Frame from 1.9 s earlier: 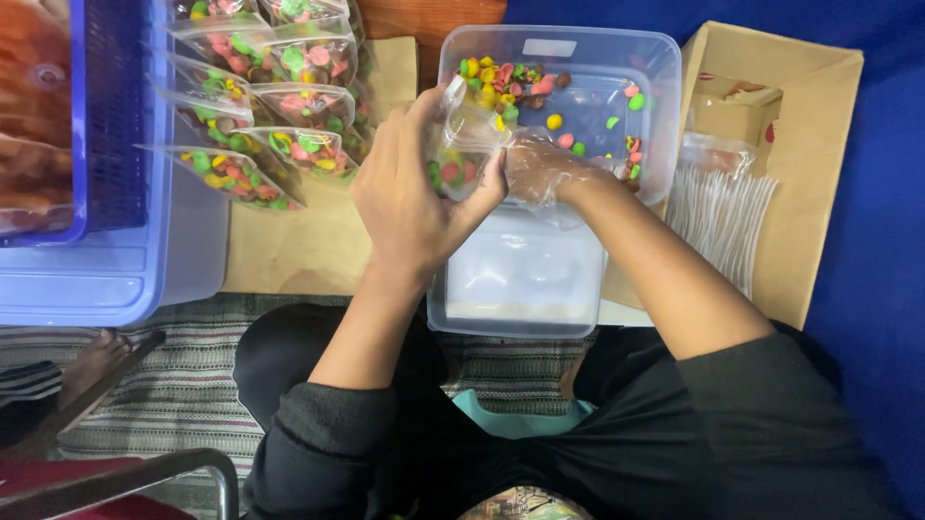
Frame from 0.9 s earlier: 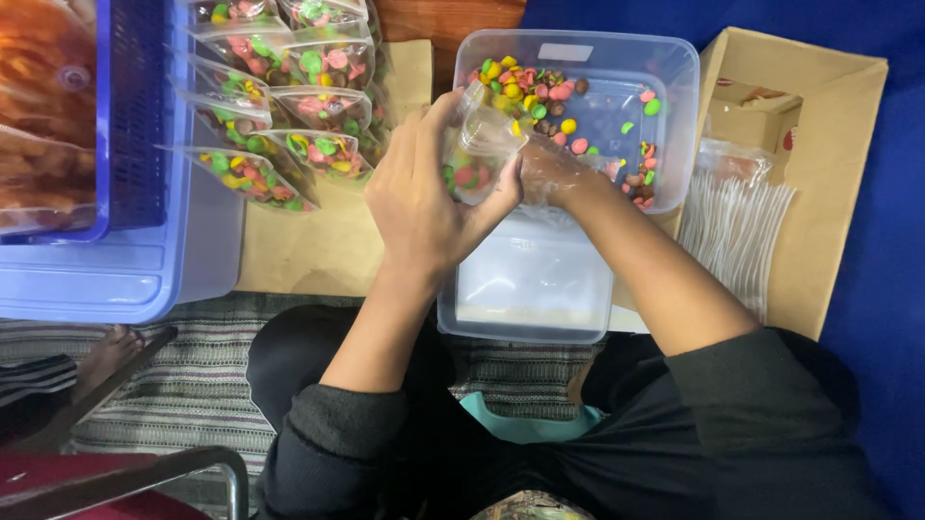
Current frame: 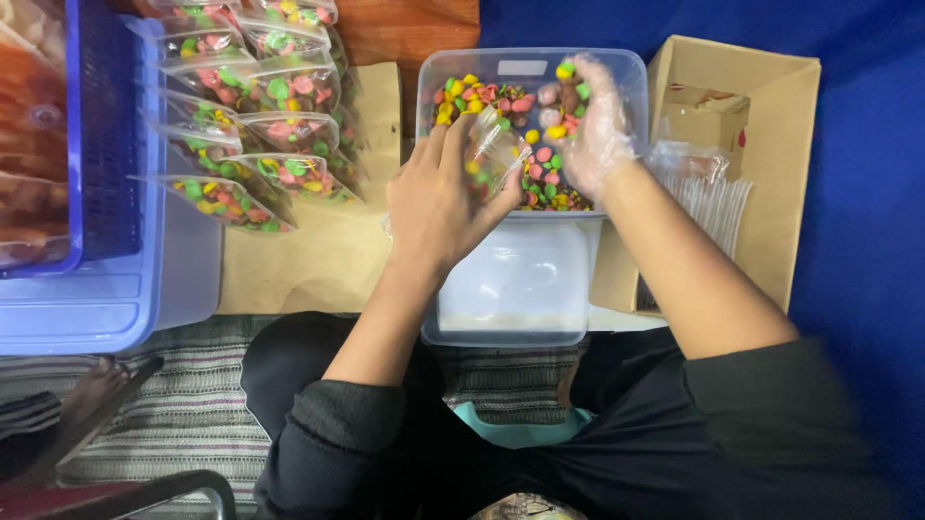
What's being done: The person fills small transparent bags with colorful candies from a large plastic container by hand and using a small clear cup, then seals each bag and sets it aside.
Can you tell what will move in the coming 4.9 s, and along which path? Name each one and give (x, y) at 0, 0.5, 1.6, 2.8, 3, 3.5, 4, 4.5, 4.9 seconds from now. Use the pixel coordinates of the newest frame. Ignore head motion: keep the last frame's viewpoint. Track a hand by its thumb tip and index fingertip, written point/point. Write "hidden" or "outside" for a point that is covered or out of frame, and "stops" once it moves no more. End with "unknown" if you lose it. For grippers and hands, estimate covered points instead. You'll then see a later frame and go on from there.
clear zip bag of candies: (484, 165) (504, 168) (521, 157) (524, 160) (523, 159) (525, 158) (533, 161) (522, 162) (533, 182)
handful of colorful candies: (569, 101) (567, 115) (550, 121) (558, 125) (553, 123) hidden hidden hidden hidden
left hand: (517, 172)/(472, 118) (542, 179)/(497, 124) (552, 165)/(510, 115) (559, 168)/(521, 118) (556, 165)/(522, 114) (557, 162)/(522, 116) (560, 169)/(529, 114) (552, 180)/(520, 112) (557, 200)/(530, 131)
right hand: (573, 59)/(565, 72) (592, 63)/(576, 86) (565, 75)/(575, 52) (588, 59)/(587, 36) (583, 51)/(576, 26) (579, 45)/(558, 10) (746, 40)/outside (645, 106)/(573, 67) (544, 163)/(533, 124)

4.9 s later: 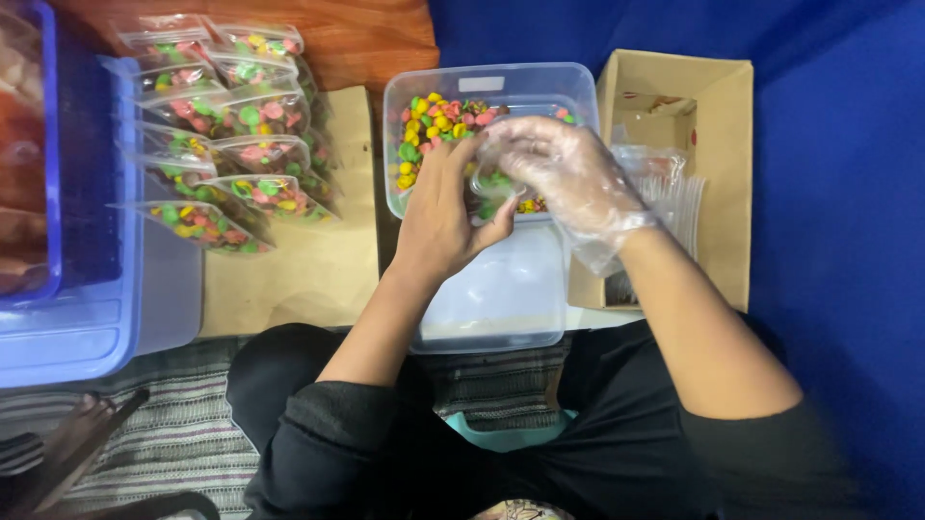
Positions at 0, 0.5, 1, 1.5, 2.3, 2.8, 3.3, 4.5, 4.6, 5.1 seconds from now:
clear zip bag of candies: (490, 185) (505, 197) (498, 192) (423, 171) (408, 182) (417, 175) (460, 177) (480, 163) stops
handful of colorful candies: hidden hidden hidden hidden hidden hidden (530, 130) (504, 143) (507, 137) (509, 134)
left hand: (514, 200)/(482, 138) (528, 218)/(501, 155) (532, 225)/(490, 135) (474, 189)/(406, 125) (450, 190)/(386, 140) (448, 185)/(394, 130) (487, 194)/(443, 139) (511, 170)/(465, 125) stops
right hand: (496, 166)/(484, 131) (515, 200)/(488, 156) (504, 172)/(499, 136) (511, 186)/(522, 155) (454, 210)/(428, 173) (468, 170)/(458, 157) (536, 91)/(526, 101) (496, 112)/(482, 97) (500, 102)/(480, 89) (509, 95)/(490, 61)

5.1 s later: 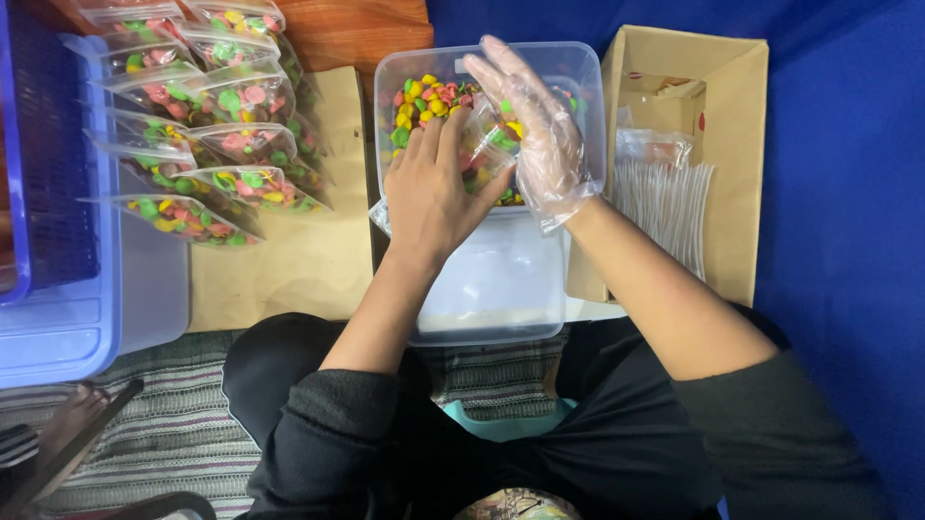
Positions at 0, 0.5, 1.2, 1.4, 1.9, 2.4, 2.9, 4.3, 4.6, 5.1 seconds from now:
clear zip bag of candies: (481, 152) (482, 151) (399, 159) (384, 159) (391, 152) (433, 157) (482, 156) (470, 151) (461, 152) (446, 161)
left hand: (513, 165)/(465, 111) (514, 163)/(463, 107) (424, 166)/(360, 121) (408, 167)/(342, 123) (420, 158)/(353, 112) (462, 168)/(406, 115) (510, 162)/(462, 114) (505, 161)/(452, 110) (500, 167)/(436, 108) (480, 163)/(436, 115)
right hand: (509, 82)/(489, 43) (522, 69)/(528, 15) (443, 134)/(454, 90) (422, 139)/(420, 90) (410, 166)/(412, 136) (465, 90)/(478, 82) (518, 68)/(522, 74) (622, 35)/(498, 15) (594, 37)/(486, 36) (464, 166)/(445, 160)

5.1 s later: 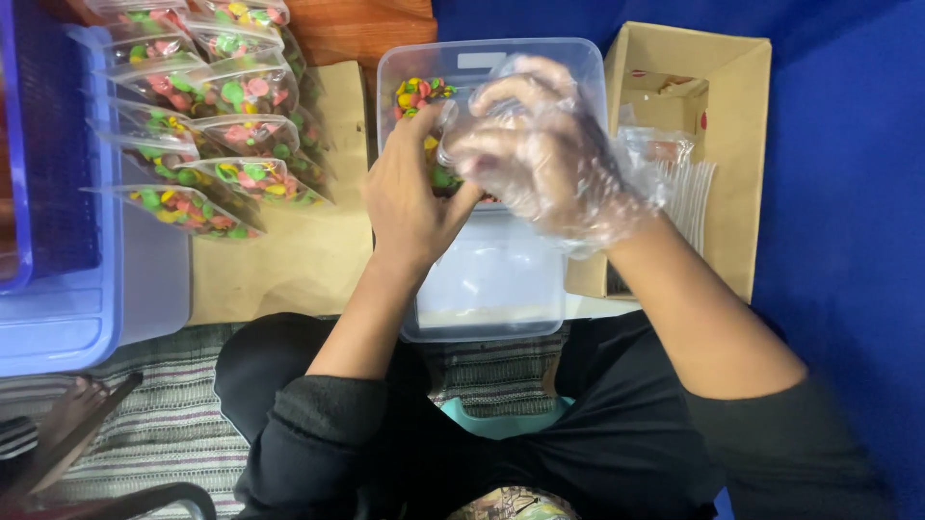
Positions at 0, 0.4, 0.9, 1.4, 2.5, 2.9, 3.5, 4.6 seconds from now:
clear zip bag of candies: (451, 156) (457, 159) (463, 161) (467, 120) (463, 135) (464, 147) (469, 140) (479, 174)
left hand: (484, 159)/(441, 110) (500, 166)/(454, 119) (502, 177)/(460, 102) (388, 127)/(421, 112) (408, 135)/(422, 145) (474, 175)/(441, 159) (440, 154)/(458, 162) (429, 168)/(463, 187)
right hand: (470, 159)/(450, 155) (469, 164)/(465, 161) (473, 159)/(458, 163) (547, 85)/(510, 83) (519, 126)/(513, 114) (506, 153)/(482, 122) (514, 114)/(499, 124) (504, 167)/(499, 165)

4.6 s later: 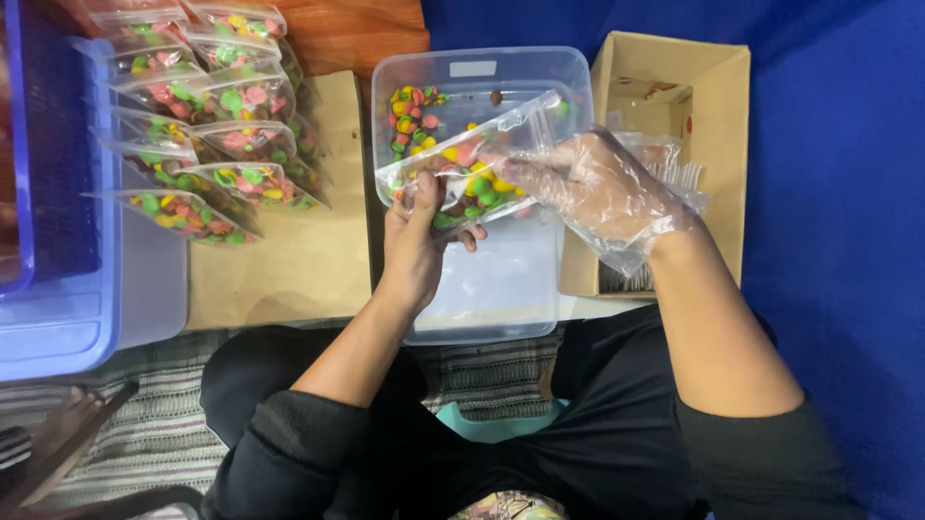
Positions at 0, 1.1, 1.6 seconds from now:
clear zip bag of candies: (470, 173) (459, 152) (461, 171)
left hand: (421, 168)/(455, 187) (408, 155)/(435, 164) (399, 168)/(441, 189)
right hand: (492, 164)/(488, 164) (498, 146)/(501, 136) (504, 184)/(491, 175)

